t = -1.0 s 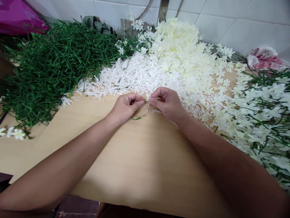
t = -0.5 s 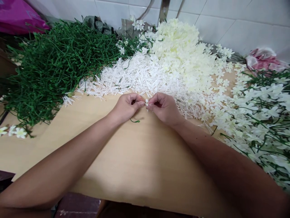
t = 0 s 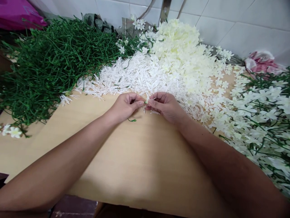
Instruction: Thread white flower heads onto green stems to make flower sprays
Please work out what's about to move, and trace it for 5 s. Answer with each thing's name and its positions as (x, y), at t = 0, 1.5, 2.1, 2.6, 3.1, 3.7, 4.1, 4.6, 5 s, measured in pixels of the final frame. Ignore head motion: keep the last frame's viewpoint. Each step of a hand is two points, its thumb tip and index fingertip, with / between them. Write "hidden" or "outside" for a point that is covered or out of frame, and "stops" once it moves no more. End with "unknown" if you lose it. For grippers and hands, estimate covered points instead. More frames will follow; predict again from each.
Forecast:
green forked stem: (130, 121) (128, 121) (131, 120) (131, 120) (131, 121) (132, 127) (125, 134) (118, 128) (118, 128)
white flower head with stamens: (148, 101) (145, 103) (147, 101) (148, 101) (147, 102) (148, 106) (143, 125) (141, 137) (141, 137)
left hand: (144, 103)/(142, 105) (147, 106)/(144, 108) (149, 103)/(145, 108) (148, 102)/(143, 109) (145, 102)/(139, 110) (147, 108)/(143, 116) (140, 131)/(137, 135) (144, 102)/(141, 106) (174, 77)/(172, 78)
right hand: (147, 102)/(150, 101) (142, 106)/(149, 105) (143, 103)/(149, 101) (144, 105)/(150, 103) (143, 105)/(150, 105) (147, 114)/(154, 111) (155, 112)/(155, 114) (162, 96)/(162, 98) (199, 64)/(204, 63)

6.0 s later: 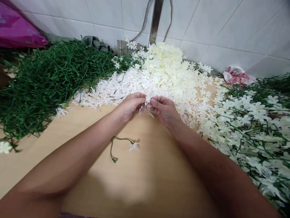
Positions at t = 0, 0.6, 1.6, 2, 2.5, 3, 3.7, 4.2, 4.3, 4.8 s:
green forked stem: (114, 137) (114, 137) (128, 148) (123, 161) (138, 127) (137, 116) (125, 110) (124, 112) (122, 110) (128, 127)
white flower head with stamens: (134, 146) (134, 146) (147, 141) (141, 148) hidden hidden (138, 97) (140, 101) (137, 97) (148, 131)
white flower head with stamens: (148, 100) (148, 98) (149, 108) (145, 120) (152, 118) (150, 115) (148, 103) (151, 103) (150, 103) (141, 110)
left hand: (148, 101)/(146, 99) (145, 97)/(145, 95) (141, 134)/(140, 136) (134, 141)/(135, 144) (133, 121)/(132, 116) (140, 114)/(139, 114) (122, 92)/(119, 97) (122, 92)/(119, 98) (118, 90)/(116, 96) (141, 112)/(138, 114)
right hand: (150, 101)/(152, 100) (149, 99)/(152, 100) (142, 106)/(151, 105) (144, 118)/(150, 117) (151, 116)/(156, 114) (151, 114)/(154, 113) (147, 101)/(151, 102) (151, 101)/(155, 102) (151, 101)/(155, 102) (142, 110)/(145, 109)

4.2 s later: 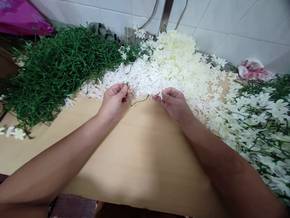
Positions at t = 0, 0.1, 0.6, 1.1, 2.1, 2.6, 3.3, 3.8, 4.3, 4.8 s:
green forked stem: (132, 105) (129, 103) (135, 120) (135, 121) (133, 125) (131, 124) (136, 116) (134, 119) (132, 122) (130, 124)
white flower head with stamens: (150, 93) (147, 88) (158, 125) (152, 129) (142, 130) (140, 129) (149, 116) (146, 119) (143, 128) (137, 129)
white flower head with stamens: (160, 96) (160, 96) (150, 103) (149, 104) (145, 109) (145, 108) (147, 103) (146, 104) (146, 107) (143, 107)
left hand: (130, 83)/(128, 89) (127, 81)/(124, 87) (149, 106)/(146, 107) (148, 106)/(146, 108) (146, 108)/(143, 109) (147, 107)/(143, 108) (151, 102)/(143, 107) (154, 104)/(145, 109) (152, 103)/(141, 110) (146, 106)/(144, 110)
right hand: (161, 94)/(164, 95) (161, 94)/(164, 95) (151, 102)/(153, 102) (149, 104)/(153, 105) (142, 112)/(149, 110) (143, 109)/(149, 108) (149, 102)/(151, 102) (146, 105)/(150, 104) (146, 110)/(148, 106) (139, 110)/(148, 108)

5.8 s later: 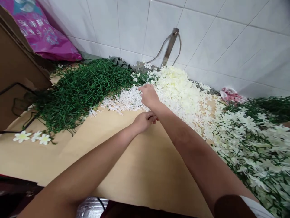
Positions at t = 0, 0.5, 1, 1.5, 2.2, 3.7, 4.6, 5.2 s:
green forked stem: (145, 88) (150, 85) (156, 131) (154, 138) (140, 144) stops
white flower head with stamens: hidden hidden hidden (164, 102) (175, 96) (150, 110) stops
left hand: (156, 117)/(157, 122) (153, 107)/(152, 105) (161, 120)/(157, 120) (159, 125)/(159, 122) (159, 90)/(159, 89) (148, 109)/(149, 110) (148, 108)/(149, 106) (148, 108)/(148, 105)
right hand: (144, 95)/(139, 93) (157, 91)/(157, 92) (163, 106)/(164, 107) (163, 104)/(164, 103) (173, 93)/(175, 94) (152, 109)/(152, 109) stops

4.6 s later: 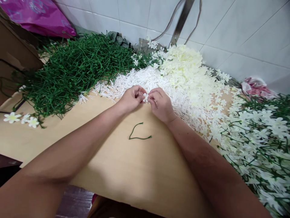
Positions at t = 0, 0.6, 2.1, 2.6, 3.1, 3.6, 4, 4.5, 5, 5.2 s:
green forked stem: (130, 138) (130, 138) (130, 138) (133, 126) (141, 115) (141, 117) (143, 117) (142, 118) stops
white flower head with stamens: (146, 97) (146, 97) (147, 99) (155, 110) (156, 107) (154, 110) (155, 108) (154, 107) (153, 111) (153, 110)
left hand: (144, 97)/(145, 94) (145, 97)/(145, 93) (146, 102)/(143, 102) (145, 118)/(143, 118) (151, 109)/(149, 108) (153, 108)/(149, 108) (156, 106)/(149, 109) (153, 107)/(149, 109) (152, 110)/(149, 111) (153, 110)/(149, 110)
right hand: (151, 98)/(149, 101) (150, 98)/(149, 101) (144, 100)/(151, 97) (155, 111)/(157, 111) (156, 108)/(158, 108) (153, 110)/(157, 109) (154, 109)/(159, 108) (153, 109)/(156, 109) (151, 112)/(156, 112) (150, 112)/(155, 111)

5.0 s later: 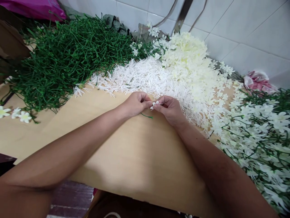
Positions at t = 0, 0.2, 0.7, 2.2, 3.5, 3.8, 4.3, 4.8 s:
green forked stem: (143, 114) (143, 114) (143, 111) (144, 115) (143, 116) (142, 116) (143, 118) (130, 131)
white flower head with stamens: (154, 105) (154, 104) (152, 104) (155, 103) (156, 101) (154, 103) (151, 105) (147, 123)
left hand: (153, 104)/(150, 105) (154, 104)/(150, 104) (154, 102)/(150, 102) (155, 102)/(149, 108) (158, 100)/(151, 108) (161, 99)/(151, 107) (160, 102)/(148, 109) (147, 121)/(142, 122)
right hand: (152, 106)/(157, 106) (152, 106)/(157, 105) (153, 103)/(157, 103) (155, 105)/(160, 105) (155, 104)/(158, 102) (154, 103)/(158, 103) (150, 109)/(156, 105) (164, 84)/(165, 77)

